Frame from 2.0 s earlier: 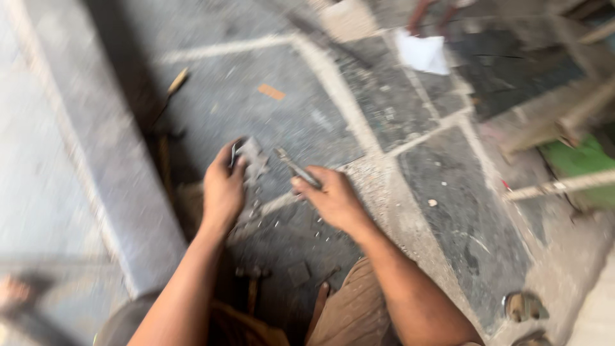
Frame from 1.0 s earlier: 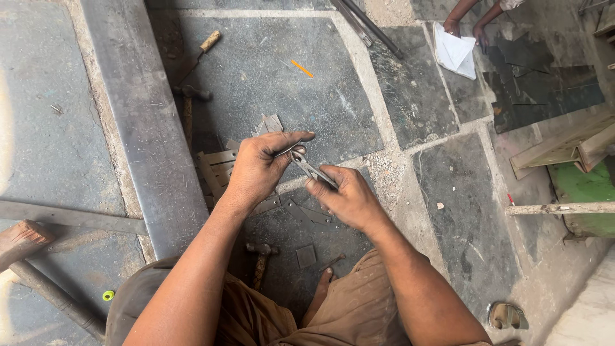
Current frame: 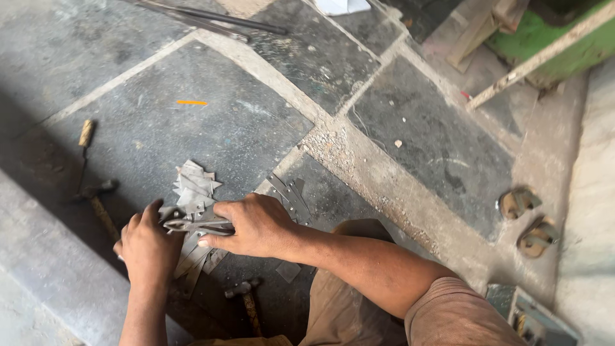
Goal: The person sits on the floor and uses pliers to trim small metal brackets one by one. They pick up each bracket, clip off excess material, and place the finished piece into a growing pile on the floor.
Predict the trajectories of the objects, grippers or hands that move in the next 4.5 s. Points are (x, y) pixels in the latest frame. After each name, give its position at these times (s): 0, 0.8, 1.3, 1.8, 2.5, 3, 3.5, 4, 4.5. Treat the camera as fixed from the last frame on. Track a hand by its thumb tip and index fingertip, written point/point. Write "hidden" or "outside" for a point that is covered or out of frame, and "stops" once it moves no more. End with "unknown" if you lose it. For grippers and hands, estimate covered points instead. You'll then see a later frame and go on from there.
metal pliers: (200, 227) (215, 186) (225, 181) (246, 134) (222, 189) (193, 228) (184, 236) (193, 234) (192, 262)
flat metal bracket: hidden hidden hidden (236, 215) (154, 207) (109, 227) (115, 226) (122, 228) (134, 250)
left hand: (181, 221)/(161, 202) (272, 244)/(261, 238) (272, 244)/(264, 241) (231, 200)/(223, 198) (109, 173)/(145, 156) (38, 185)/(93, 166) (51, 189)/(101, 183) (56, 192)/(111, 184) (102, 189)/(149, 186)
right hand: (206, 246)/(228, 229) (227, 200)/(234, 196) (237, 190)/(241, 188) (241, 151)/(261, 137) (223, 205)/(233, 211) (194, 244)/(210, 233) (184, 253)/(195, 234) (187, 252)/(218, 235) (188, 277)/(218, 279)

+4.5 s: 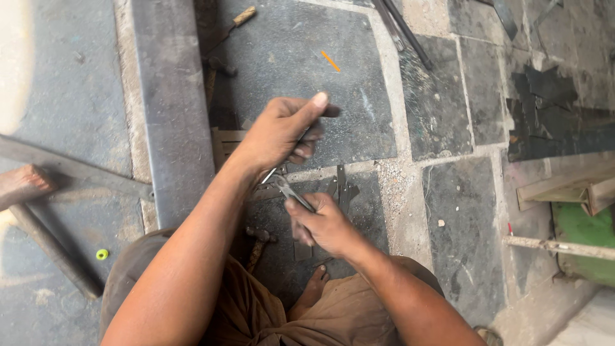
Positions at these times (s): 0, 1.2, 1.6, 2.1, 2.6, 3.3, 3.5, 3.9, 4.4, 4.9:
metal pliers: (294, 196) (393, 153) (366, 149) (372, 141) (357, 156) (336, 147) (337, 150) (338, 152) (326, 187) (359, 164)
flat metal bracket: (302, 216) (302, 216) (309, 190) (321, 143) (325, 133) (321, 112) (323, 115) (327, 120) (320, 147) (299, 146)
left hand: (319, 99)/(331, 120) (304, 211)/(296, 202) (318, 225)/(317, 212) (329, 153)/(319, 136) (333, 141)/(325, 129) (320, 114)/(306, 118) (319, 115)/(304, 122) (322, 124)/(309, 128) (343, 142)/(337, 127) (303, 158)/(293, 143)
right hand: (286, 206)/(299, 224) (387, 165)/(382, 180) (361, 162)/(364, 179) (369, 149)/(367, 161) (353, 167)/(349, 169) (330, 157)/(327, 165) (329, 159)/(328, 165) (332, 162)/(332, 165) (313, 206)/(313, 211) (347, 179)/(361, 175)

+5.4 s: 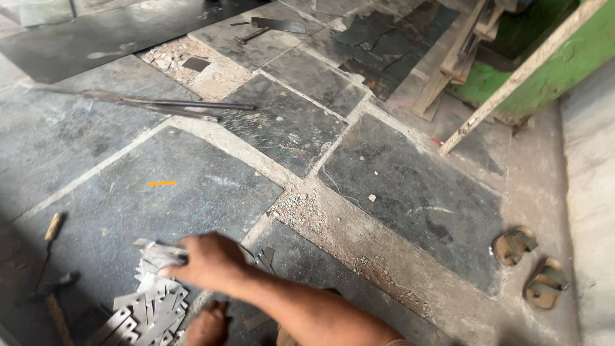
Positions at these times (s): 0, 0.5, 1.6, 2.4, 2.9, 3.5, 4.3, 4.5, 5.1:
metal pliers: (165, 253) (140, 274) (149, 263) (108, 338) (121, 339) (129, 338) (154, 266) (175, 250) (137, 272)
flat metal bracket: hidden hidden (44, 330) (9, 335) (35, 339) outside hidden hidden hidden
left hand: (233, 316)/(227, 302) (269, 327)/(260, 316) outside/(30, 296) outside (1, 294)/(44, 278) outside/(43, 276) (104, 300)/(90, 304) (136, 310)/(108, 302) (231, 320)/(218, 306)
right hand: (164, 275)/(186, 266) (150, 302)/(177, 284) (141, 281)/(158, 278) outside outside outside (141, 297)/(177, 278) (158, 275)/(185, 275) (148, 294)/(173, 287)

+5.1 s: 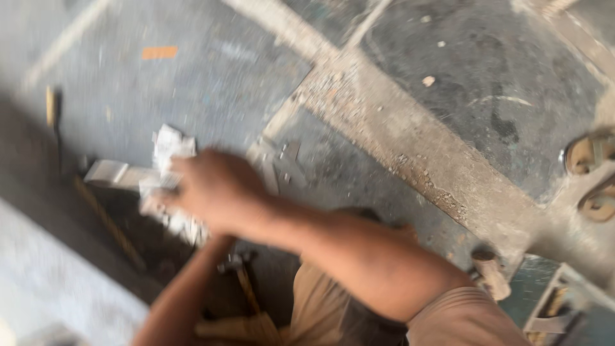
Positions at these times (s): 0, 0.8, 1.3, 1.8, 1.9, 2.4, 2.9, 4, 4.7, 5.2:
metal pliers: (130, 177) (128, 187) (164, 127) (163, 125) (143, 155) (156, 199) (123, 190) (163, 214) (210, 126) (171, 169)
flat metal bracket: hidden hidden (248, 199) (130, 201) (96, 227) (71, 247) (66, 252) (90, 250) hidden hidden
left hand: (258, 206)/(245, 191) (281, 199)/(266, 185) (254, 210)/(253, 205) (127, 209)/(79, 185) (94, 231)/(51, 197) (9, 224)/(66, 204) (16, 219)/(63, 218) (58, 230)/(107, 222) (249, 212)/(238, 204) (283, 203)/(275, 194)
right hand: (149, 205)/(181, 192) (148, 216)/(147, 189) (160, 162)/(205, 144) (161, 144)/(186, 145) (140, 175)/(164, 173) (155, 223)/(180, 208) (134, 209)/(136, 186) (158, 239)/(193, 219) (206, 143)/(242, 138) (184, 185)/(215, 171)

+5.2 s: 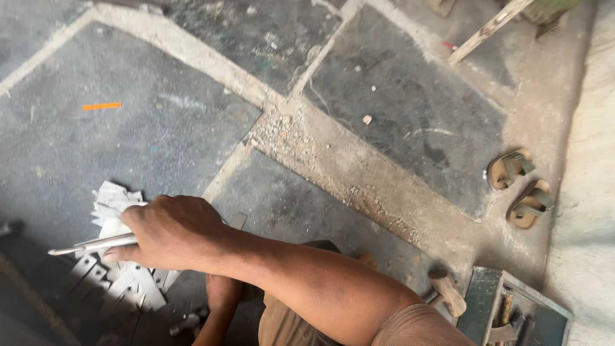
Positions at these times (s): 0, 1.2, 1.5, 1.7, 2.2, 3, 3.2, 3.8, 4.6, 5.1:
metal pliers: (98, 244) (227, 162) (295, 155) (299, 132) (269, 141) (306, 116) (312, 116) (227, 222) outside (73, 345)
flat metal bracket: hidden (58, 286) (44, 290) (40, 302) (32, 324) (17, 329) (9, 338) (22, 334) outside outside
left hand: (238, 257)/(228, 249) (58, 269)/(83, 260) (69, 283)/(54, 265) (67, 297)/(46, 281) (62, 320)/(31, 309) (35, 311)/(27, 303) (26, 317)/(25, 309) (37, 311)/(43, 304) (20, 331)/(48, 325) outside/(2, 341)
right hand: (114, 260)/(152, 239) (234, 129)/(223, 139) (291, 134)/(286, 145) (294, 136)/(290, 144) (263, 157)/(272, 169) (293, 123)/(305, 135) (299, 120)/(307, 137) (222, 233)/(231, 233) outside outside/(108, 339)

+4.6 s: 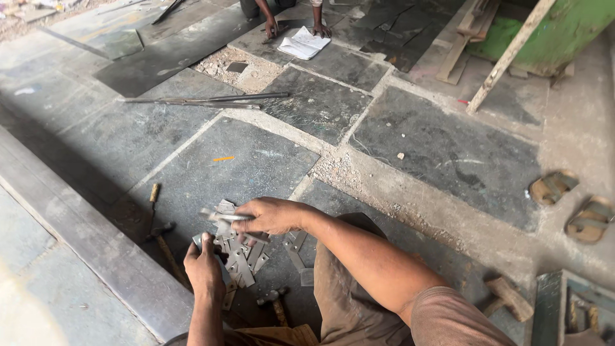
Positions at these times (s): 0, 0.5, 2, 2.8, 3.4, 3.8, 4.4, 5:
metal pliers: (229, 217) (237, 228) (260, 209) (254, 188) (250, 186) (259, 180) (221, 213) (217, 232)
flat metal bracket: (202, 245) (207, 233) (220, 238) hidden hidden hidden hidden hidden
flat metal bracket: (299, 240) (299, 240) (299, 240) hidden hidden (222, 203) (163, 238) (165, 233)
left hand: (207, 234)/(216, 239) (214, 230)/(210, 222) (219, 240)/(219, 237) (296, 261)/(292, 261) (301, 240)/(298, 240) (214, 195)/(212, 194) (123, 241)/(169, 209) (205, 228)/(180, 227)
right hand: (234, 229)/(232, 231) (240, 238)/(249, 234) (257, 227)/(270, 215) (253, 200)/(268, 194) (253, 196)/(268, 191) (261, 185)/(274, 185) (226, 224)/(232, 229) (210, 243)/(217, 227)

